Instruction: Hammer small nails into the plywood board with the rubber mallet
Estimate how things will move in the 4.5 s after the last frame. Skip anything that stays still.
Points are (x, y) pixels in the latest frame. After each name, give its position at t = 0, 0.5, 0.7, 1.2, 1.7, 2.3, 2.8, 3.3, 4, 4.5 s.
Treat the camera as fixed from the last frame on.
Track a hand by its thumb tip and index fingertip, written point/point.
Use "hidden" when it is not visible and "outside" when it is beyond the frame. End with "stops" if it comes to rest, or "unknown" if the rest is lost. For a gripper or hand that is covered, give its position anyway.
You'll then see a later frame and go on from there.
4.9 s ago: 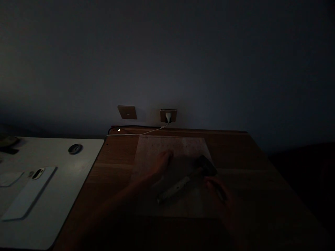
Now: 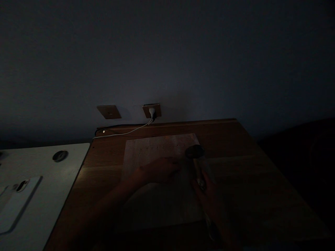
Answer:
black rubber mallet with pale handle: (199, 176) (199, 176) (199, 176) (201, 176) (202, 175) (205, 170) (204, 166) stops
left hand: (173, 177)/(175, 175) (170, 178)/(171, 178) (172, 178)/(172, 178) (176, 151)/(182, 147) (182, 145)/(186, 143) (183, 145)/(187, 144) (183, 146)/(186, 140) (183, 146)/(186, 141) (183, 145)/(187, 143) (183, 146)/(187, 144)
right hand: (194, 178)/(197, 169) (195, 178)/(197, 169) (194, 178)/(197, 169) (195, 177)/(196, 172) (196, 177)/(196, 171) (199, 170)/(200, 165) (197, 165)/(197, 163) stops

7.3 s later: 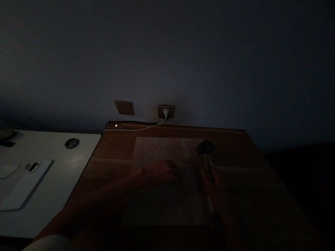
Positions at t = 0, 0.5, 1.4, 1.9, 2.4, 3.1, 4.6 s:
black rubber mallet with pale handle: (208, 171) (208, 175) (204, 169) (199, 166) (201, 166) (201, 166) (197, 166)
left hand: (175, 178)/(175, 180) (183, 148)/(187, 146) (183, 149)/(188, 143) (183, 149)/(187, 142) (184, 150)/(188, 143) (184, 150)/(188, 144) (167, 179)/(170, 177)
right hand: (202, 169)/(200, 168) (204, 173)/(203, 171) (199, 168)/(199, 164) (193, 165)/(194, 163) (195, 165)/(196, 163) (195, 165)/(195, 163) (190, 165)/(193, 162)

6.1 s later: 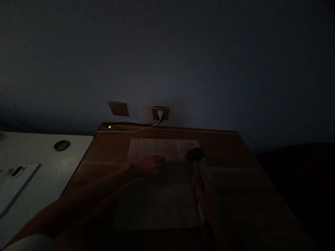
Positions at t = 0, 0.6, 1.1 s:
left hand: (163, 170)/(162, 172) (170, 150)/(175, 149) (172, 151)/(176, 147)

